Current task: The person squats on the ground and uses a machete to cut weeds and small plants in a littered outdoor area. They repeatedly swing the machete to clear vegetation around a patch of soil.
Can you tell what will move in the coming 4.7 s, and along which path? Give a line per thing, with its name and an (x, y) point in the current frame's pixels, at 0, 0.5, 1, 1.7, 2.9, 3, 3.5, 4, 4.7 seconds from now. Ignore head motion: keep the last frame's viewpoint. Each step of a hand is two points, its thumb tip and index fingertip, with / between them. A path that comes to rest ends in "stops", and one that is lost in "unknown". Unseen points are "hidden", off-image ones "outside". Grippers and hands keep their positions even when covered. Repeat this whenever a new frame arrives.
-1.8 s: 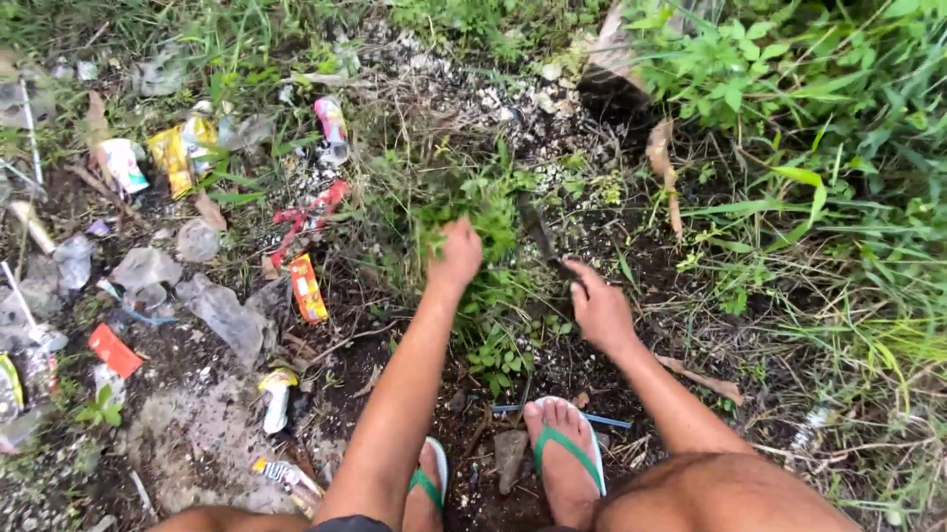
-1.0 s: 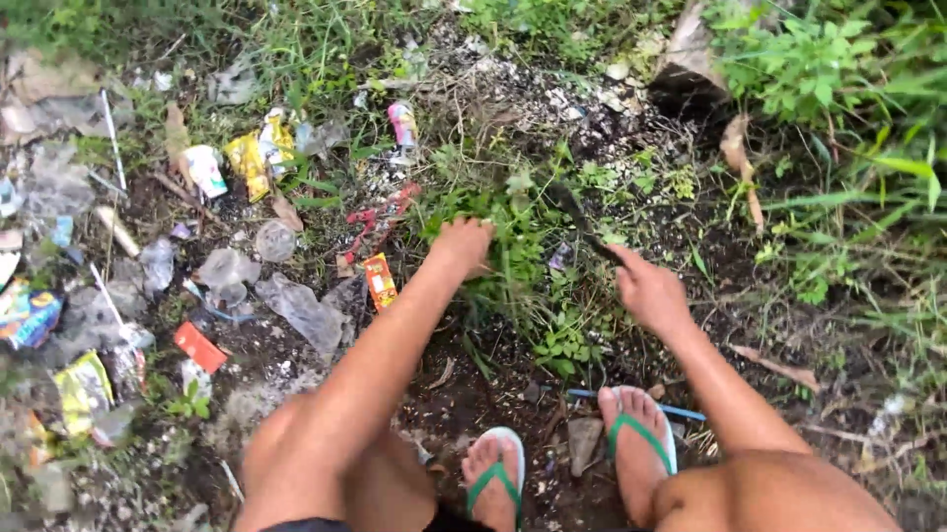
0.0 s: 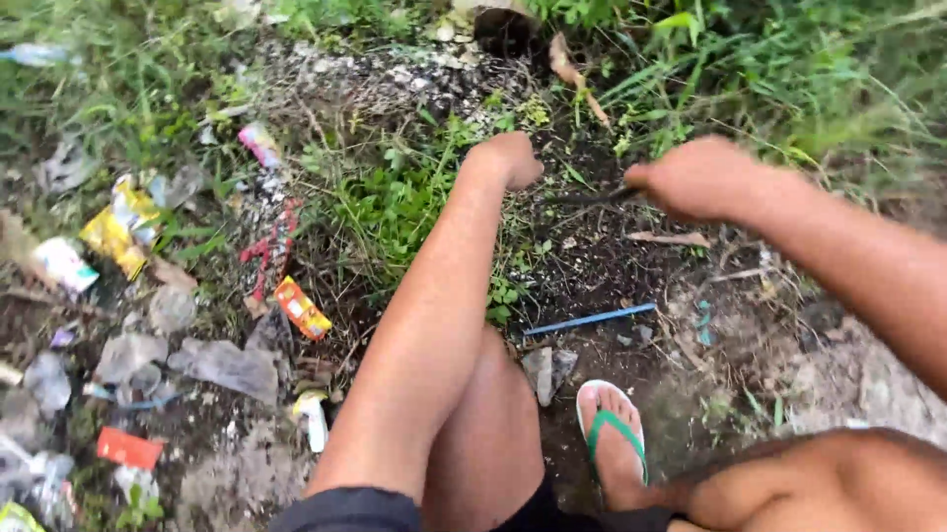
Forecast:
dark-bladed machete: (599, 197) (538, 267) (530, 184) (609, 167) (573, 210) (518, 224) (536, 171) (484, 234) (487, 230)
bunch of cut green weeds: (402, 210) (402, 210) (402, 210) (402, 210) (402, 210) (402, 210) (418, 222) (419, 251) (404, 268)
left hand: (541, 169)/(523, 175) (435, 261)/(444, 242) (401, 340)/(406, 311) (484, 259)/(479, 259) (468, 252)/(477, 231) (458, 251)/(462, 231) (423, 241)/(439, 224) (412, 235)/(422, 220) (365, 221)/(368, 211)
right hand: (662, 201)/(651, 198) (581, 234)/(551, 244) (553, 175)/(541, 169) (652, 175)/(634, 166) (562, 265)/(567, 246) (522, 279)/(523, 258) (551, 217)/(549, 197) (507, 265)/(496, 247) (524, 245)/(505, 230)

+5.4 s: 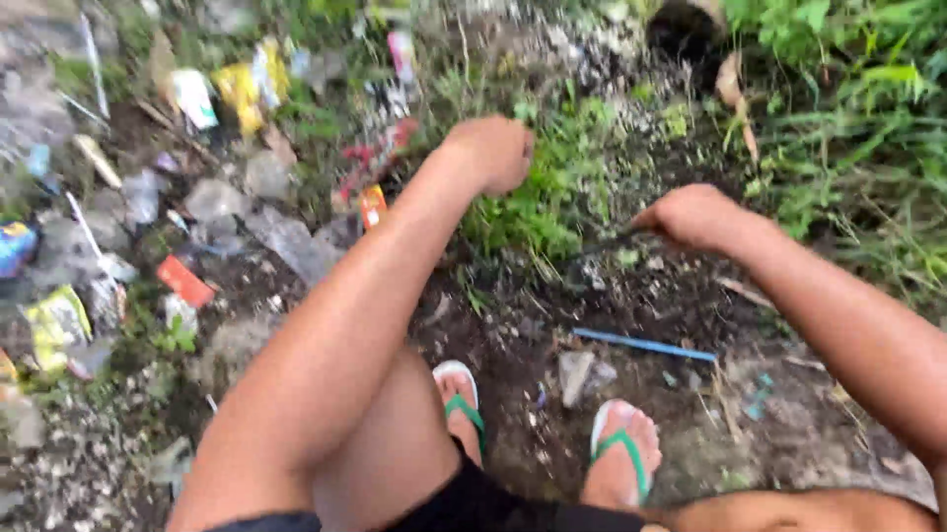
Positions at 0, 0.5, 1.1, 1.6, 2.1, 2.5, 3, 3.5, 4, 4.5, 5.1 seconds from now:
dark-bladed machete: (610, 241) (557, 48) (592, 152) (517, 4) (579, 115) (515, 84) outside (561, 69) outside (560, 50) (512, 127)
bunch of cut green weeds: (536, 192) (485, 60) (518, 96) outside (504, 45) (496, 41) outside (488, 8) outside outside outside
left hand: (515, 162)/(518, 165) (441, 123)/(446, 141) (489, 140)/(498, 154) (429, 89)/(427, 51) (458, 123)/(469, 98) (442, 98)/(451, 83) (396, 104)/(406, 48) (435, 134)/(435, 142) (418, 92)/(424, 110) (447, 87)/(436, 79) (433, 164)/(430, 166)
right hand: (654, 243)/(628, 234) (595, 70)/(573, 54) (640, 142)/(616, 136) outside (619, 95)/(604, 96) (548, 62)/(537, 63) outside (599, 44)/(579, 47) outside (595, 5)/(577, 12) (533, 92)/(523, 102)

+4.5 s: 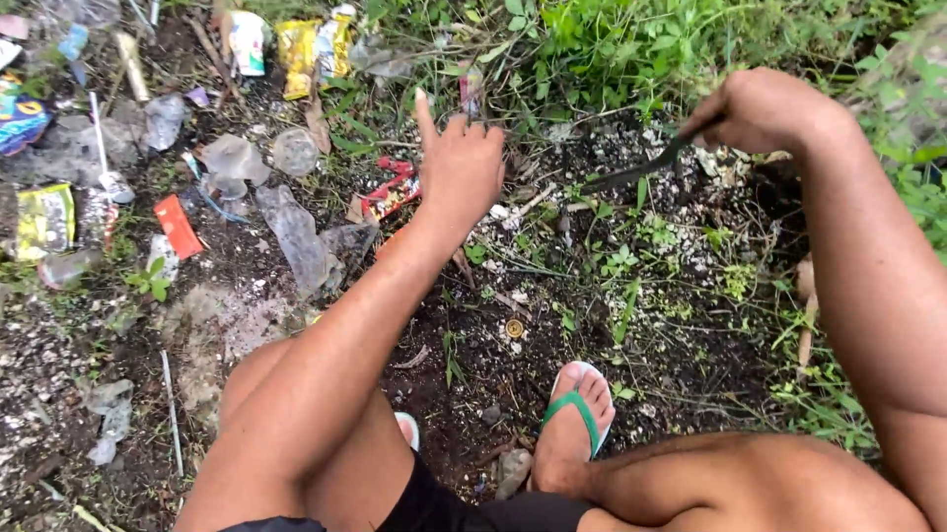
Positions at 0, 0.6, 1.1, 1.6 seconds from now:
dark-bladed machete: (644, 168) (556, 228) (616, 245) (485, 316)
left hand: (502, 165)/(493, 150) (455, 238)/(453, 234) (451, 260)/(445, 271) (414, 269)/(411, 257)
right hand: (703, 143)/(681, 136) (593, 206)/(579, 207) (666, 267)/(662, 243) (523, 317)/(510, 309)

